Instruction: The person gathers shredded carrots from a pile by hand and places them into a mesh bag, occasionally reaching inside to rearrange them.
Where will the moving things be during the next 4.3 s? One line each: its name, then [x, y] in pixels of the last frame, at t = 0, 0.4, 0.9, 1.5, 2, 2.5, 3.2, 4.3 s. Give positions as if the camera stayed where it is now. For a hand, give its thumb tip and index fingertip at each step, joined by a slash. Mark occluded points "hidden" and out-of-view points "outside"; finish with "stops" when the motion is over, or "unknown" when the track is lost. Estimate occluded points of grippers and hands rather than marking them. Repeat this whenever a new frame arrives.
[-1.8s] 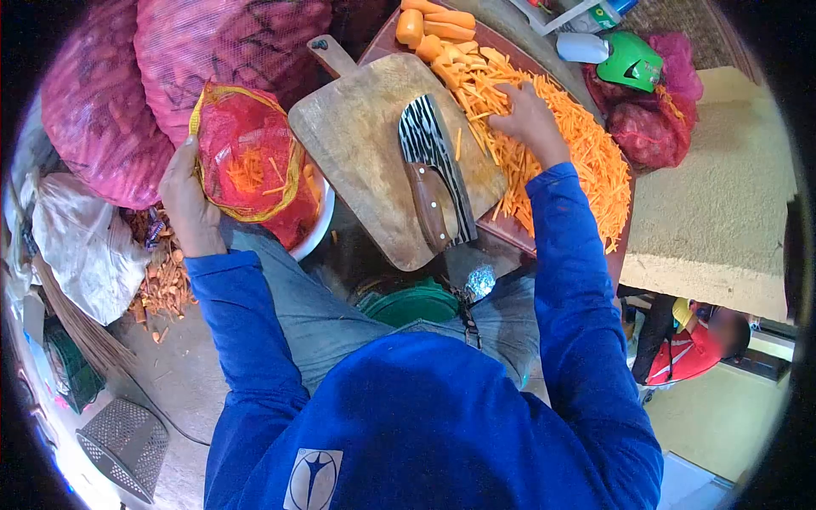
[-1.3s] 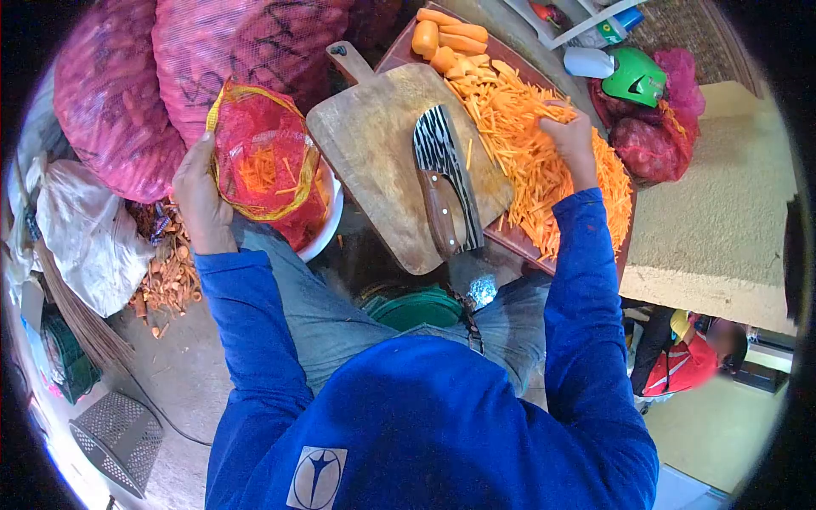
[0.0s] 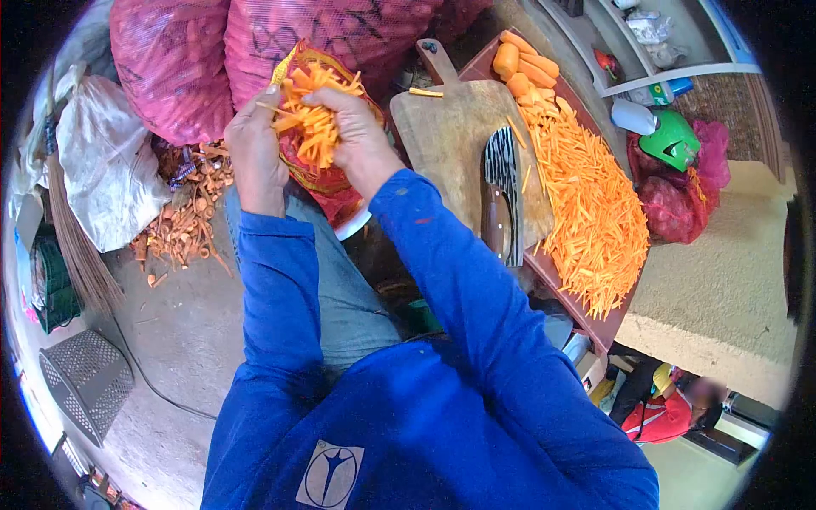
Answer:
red mesh bag with yellow rim: [321, 150] [324, 137] [319, 128] [323, 126] [324, 130] [335, 131] stops
handful of shredded carrots: [314, 112] [300, 135] hidden hidden hidden hidden hidden hidden
handful of shredded carrots: hidden hidden hidden hidden hidden hidden [618, 220] [649, 228]
left hand: [273, 90]/[283, 82] [270, 89]/[275, 82] [262, 91]/[269, 84] [260, 93]/[266, 84] [263, 93]/[270, 86] [277, 92]/[286, 84] stops
right hand: [307, 93]/[302, 86] [296, 133]/[306, 120] [342, 178]/[321, 148] [339, 175]/[325, 151] [360, 200]/[353, 190] [443, 172]/[436, 153] [622, 201]/[636, 194] [651, 223]/[655, 219]

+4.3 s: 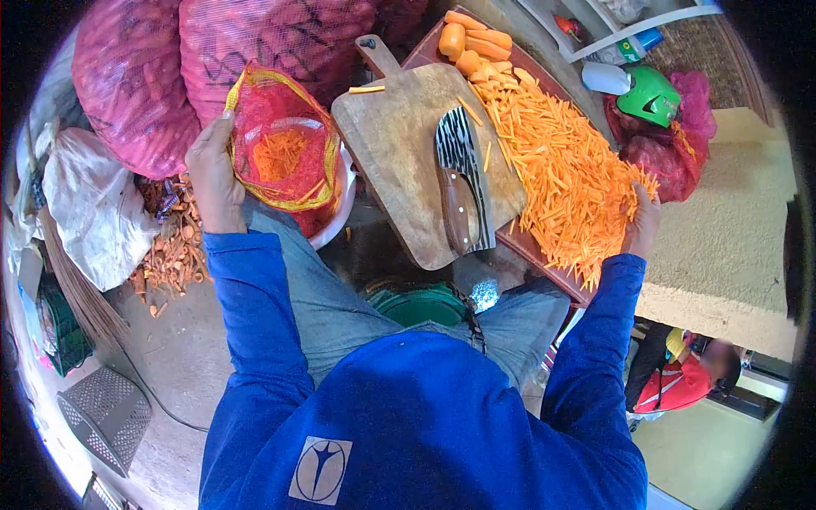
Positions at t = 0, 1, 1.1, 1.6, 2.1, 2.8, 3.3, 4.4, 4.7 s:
red mesh bag with yellow rim: [286, 147] [273, 162] [273, 159] [274, 148] [286, 146] stops
handful of shredded carrots: [634, 189] [266, 135] [262, 140] hidden hidden hidden hidden hidden hidden
handful of shredded carrots: hidden hidden hidden hidden hidden [614, 230] [611, 229] [633, 239] [641, 218]
right hand: [635, 183]/[639, 179] [254, 119]/[256, 108] [252, 134]/[262, 120] [281, 134]/[278, 114] [632, 228]/[645, 221] [621, 212]/[619, 203] [616, 213]/[621, 203] [639, 228]/[638, 222] [649, 209]/[649, 199]

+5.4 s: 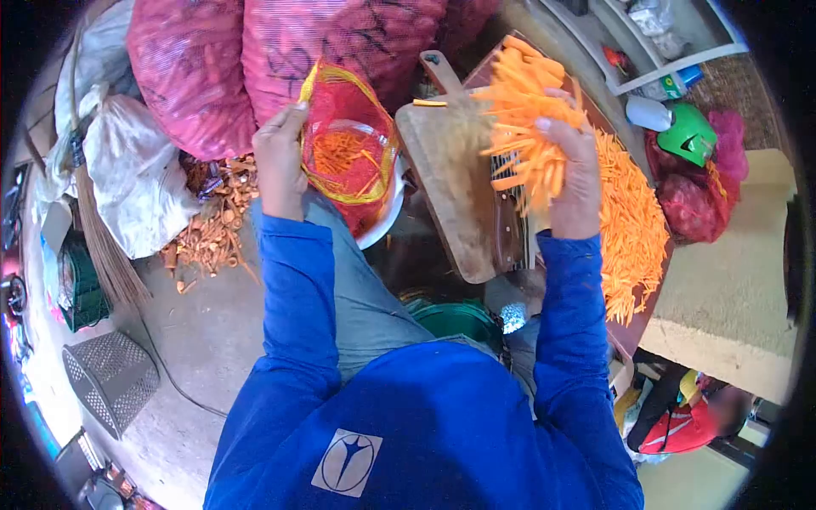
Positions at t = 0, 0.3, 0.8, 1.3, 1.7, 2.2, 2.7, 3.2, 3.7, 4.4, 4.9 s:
red mesh bag with yellow rim: [347, 143] [332, 162] [332, 147] [329, 145] [326, 143] [337, 142] [339, 144] [343, 142] [353, 139] [356, 139] [356, 145]
handful of shredded carrots: [530, 125] [373, 132] [320, 143] hidden hidden hidden hidden hidden hidden hidden hidden
left hand: [302, 105]/[309, 97] [296, 105]/[305, 99] [281, 110]/[288, 103] [277, 111]/[285, 105] [277, 111]/[286, 106] [282, 111]/[291, 105] [295, 106]/[304, 102] [304, 105]/[311, 100] stops
right hand: [545, 122]/[548, 90] [374, 120]/[373, 90] [318, 136]/[330, 122] [338, 116]/[338, 112] [377, 172]/[378, 167] [406, 154]/[396, 148] [365, 127]/[373, 126] [356, 134]/[350, 118] [535, 138]/[532, 130] [533, 133]/[537, 132] [499, 134]/[499, 127]

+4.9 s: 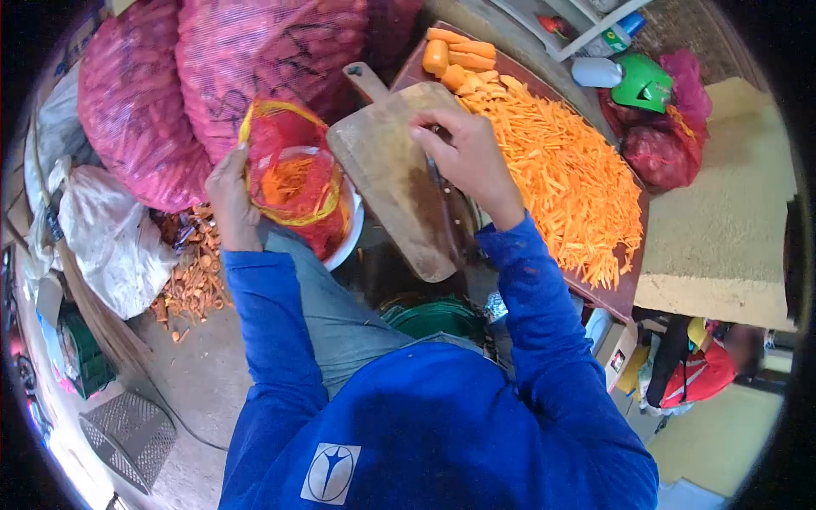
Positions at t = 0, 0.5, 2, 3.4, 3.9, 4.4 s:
red mesh bag with yellow rim: [296, 173] [300, 175] [306, 175] [301, 176] [295, 174] [278, 187]
handful of shredded carrots: hidden [626, 212] [616, 222] [640, 169] [527, 113] [263, 159]
left hand: [242, 147]/[248, 142] [246, 144]/[254, 139] [255, 143]/[263, 137] [247, 148]/[252, 141] [247, 147]/[253, 139] [226, 153]/[230, 144]
right hand: [419, 132]/[419, 124] [632, 197]/[644, 191] [615, 201]/[624, 191] [638, 170]/[642, 162] [530, 121]/[531, 100] [250, 162]/[252, 138]

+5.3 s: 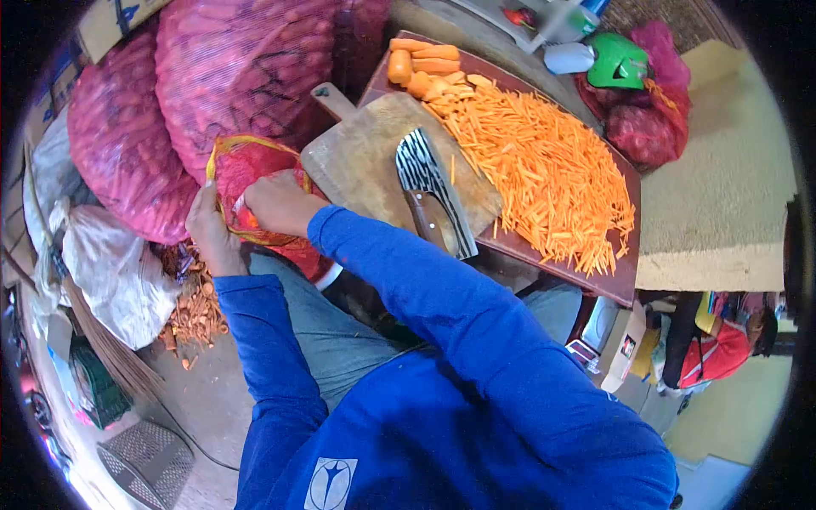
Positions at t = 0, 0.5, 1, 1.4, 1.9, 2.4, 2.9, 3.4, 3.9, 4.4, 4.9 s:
red mesh bag with yellow rim: [259, 196] [266, 177] [278, 201] [258, 191] [265, 187] [277, 196] [279, 196] [281, 199] [279, 206] [273, 202] [268, 199]
handful of shredded carrots: hidden hidden hidden hidden hidden hidden [608, 228] [600, 216] [599, 212] [611, 215] [617, 195]
left hand: [208, 180]/[215, 173] [219, 180]/[226, 174] [236, 186]/[246, 173] [235, 171]/[244, 171] [238, 172]/[249, 168] [239, 176]/[250, 168] [235, 175]/[246, 171] [232, 176]/[241, 168] [226, 188]/[235, 180] [221, 188]/[225, 181] [215, 188]/[221, 179]
right hand: [259, 208]/[258, 204] [264, 219]/[267, 215] [562, 313]/[547, 323] [566, 305]/[556, 317] [561, 306]/[551, 309] [582, 259]/[607, 232] [599, 233]/[610, 207] [585, 198]/[598, 184] [593, 201]/[599, 190] [615, 204]/[613, 199] [625, 189]/[623, 178]

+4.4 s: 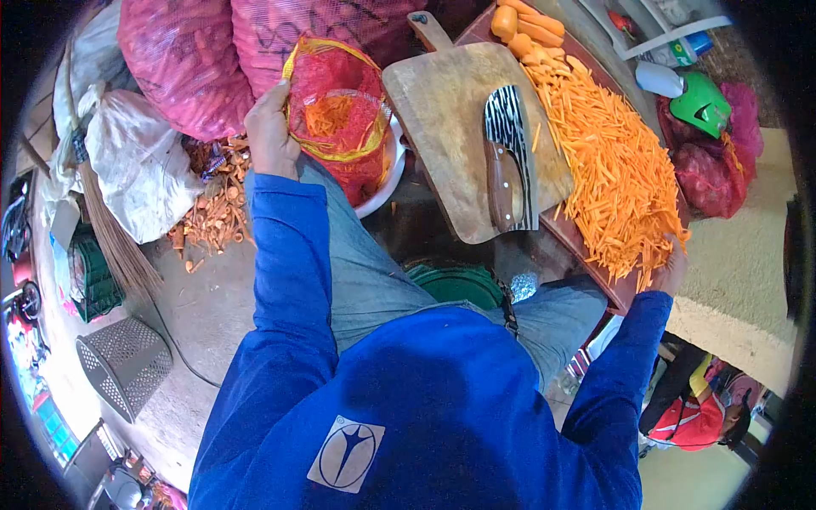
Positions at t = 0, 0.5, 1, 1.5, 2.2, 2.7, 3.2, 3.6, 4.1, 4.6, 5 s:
red mesh bag with yellow rim: [337, 112] [334, 107] [335, 105] [316, 119] [315, 112] [307, 112] [317, 99] [325, 88] [322, 81] [380, 92] [423, 106]
handful of shredded carrots: [660, 242] [677, 226] [506, 66] [293, 87] hidden hidden hidden hidden hidden hidden hidden
left hand: [283, 84]/[289, 78] [277, 81]/[286, 74] [280, 81]/[288, 75] [261, 83]/[264, 76] [253, 83]/[259, 74] [245, 89]/[253, 81] [266, 81]/[274, 76] [250, 52]/[264, 48] [247, 56]/[264, 43] [295, 56]/[313, 47] [369, 59]/[383, 56]
right hand: [667, 234]/[667, 228] [687, 224]/[686, 213] [526, 66]/[509, 30] [286, 98]/[295, 78] [310, 90]/[293, 84] [359, 115]/[361, 113] [371, 69]/[376, 72] [415, 57]/[408, 62] [405, 70]/[405, 71] [489, 126]/[480, 120] [531, 174]/[523, 145]

